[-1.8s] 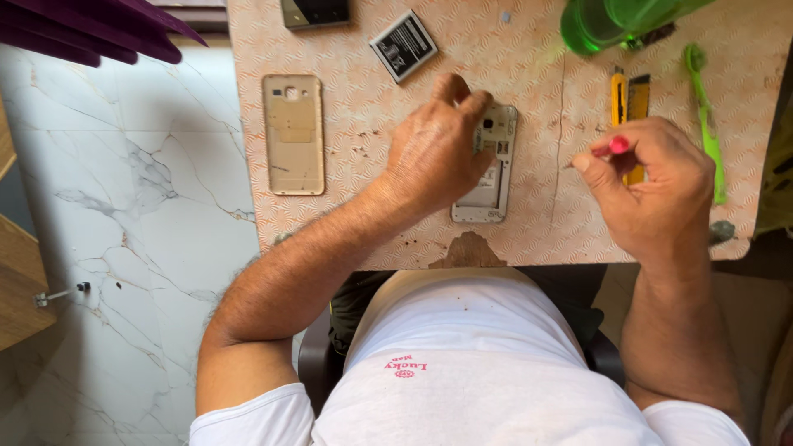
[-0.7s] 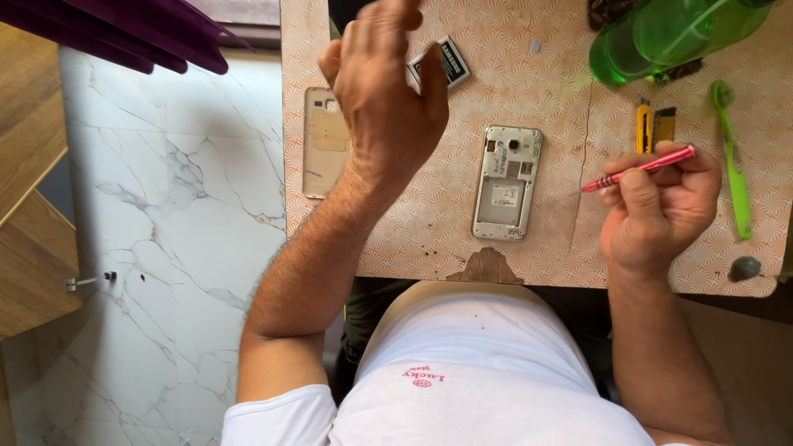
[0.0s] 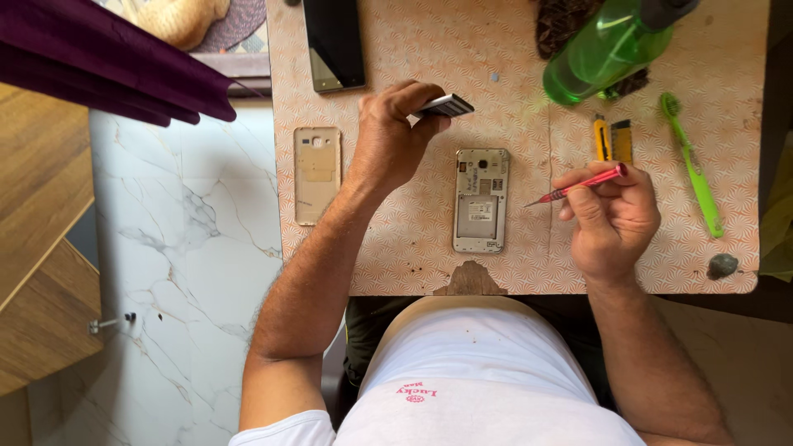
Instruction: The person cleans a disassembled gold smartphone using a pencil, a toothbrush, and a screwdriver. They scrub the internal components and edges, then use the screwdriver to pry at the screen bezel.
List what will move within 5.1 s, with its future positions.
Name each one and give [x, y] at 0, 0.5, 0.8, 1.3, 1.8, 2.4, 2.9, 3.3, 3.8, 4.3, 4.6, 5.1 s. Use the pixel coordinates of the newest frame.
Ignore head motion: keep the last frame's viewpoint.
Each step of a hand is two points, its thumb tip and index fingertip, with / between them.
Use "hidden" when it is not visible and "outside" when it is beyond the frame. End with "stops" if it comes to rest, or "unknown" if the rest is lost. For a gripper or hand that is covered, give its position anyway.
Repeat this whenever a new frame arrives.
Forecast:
gold smartphone: [481, 201] [481, 201] [481, 201] [481, 201] [481, 201] [481, 201] [481, 201] [483, 194] [502, 187] [501, 186] [458, 198] [445, 189]
red precision screwdriver: [576, 187] [578, 188] [532, 177] [374, 154] [374, 156] [530, 185] [526, 200] [518, 224] [561, 207] [570, 217] [550, 256] [506, 309]
left hand: [447, 119]/[447, 99] [424, 82]/[406, 40] [309, 127]/[292, 105] [292, 182]/[260, 160] [325, 177]/[312, 159] [397, 217]/[393, 201] [474, 257]/[462, 220] [469, 256]/[468, 226] [475, 238]/[460, 197] [469, 196]/[476, 169] [427, 170]/[488, 161] [388, 158]/[470, 155]
right hand: [577, 186]/[596, 173] [578, 186]/[602, 181] [530, 178]/[570, 146] [372, 159]/[387, 133] [374, 154]/[381, 130] [504, 198]/[526, 149] [493, 213]/[522, 154] [481, 237]/[517, 180] [516, 211]/[521, 186] [514, 213]/[525, 186] [518, 241]/[493, 236] [495, 297]/[491, 285]

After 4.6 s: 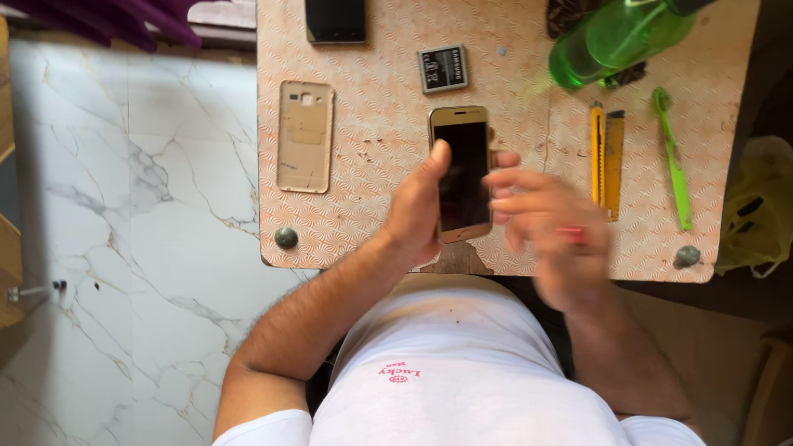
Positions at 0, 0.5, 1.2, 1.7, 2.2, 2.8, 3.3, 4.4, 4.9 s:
gold smartphone: [461, 173] [435, 167] [427, 171] [429, 172] [431, 172] [434, 175] [434, 175] [439, 179] [432, 183]
red precision screwdriver: [567, 234] [515, 286] [479, 277] [472, 278] [473, 278] [481, 272] [498, 270] [516, 272] [479, 276]
left hand: [434, 142]/[491, 137] [388, 128]/[473, 130] [383, 133]/[471, 131] [388, 137]/[473, 140] [390, 138]/[476, 137] [392, 139]/[480, 144] [393, 141]/[480, 145] [391, 140]/[485, 148] [394, 138]/[486, 143]
right hand: [540, 219]/[505, 213] [502, 274]/[502, 262] [465, 278]/[470, 265] [458, 281]/[462, 267] [459, 279]/[465, 266] [468, 272]/[475, 260] [485, 266]/[492, 257] [504, 268]/[512, 257] [466, 274]/[469, 261]

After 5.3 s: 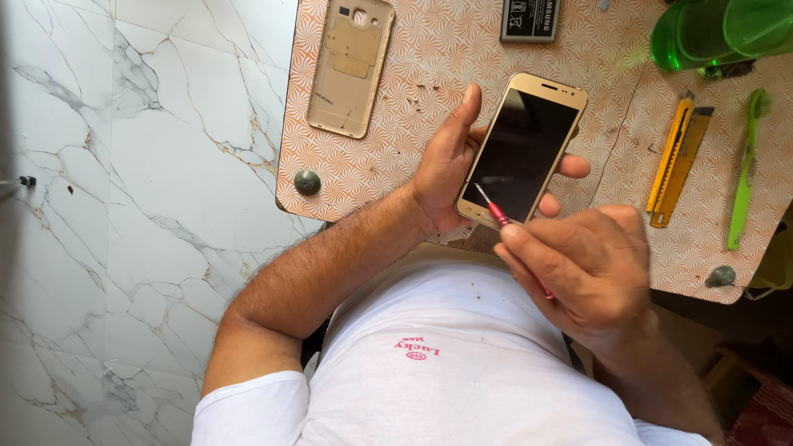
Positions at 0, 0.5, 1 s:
gold smartphone: [522, 152] [529, 159] [528, 173]
red precision screwdriver: [514, 239] [557, 253] [550, 215]
left hand: [469, 84]/[567, 116] [471, 87]/[576, 121] [470, 102]/[553, 157]
right hand: [494, 250]/[509, 235] [545, 245]/[552, 242] [527, 212]/[547, 204]

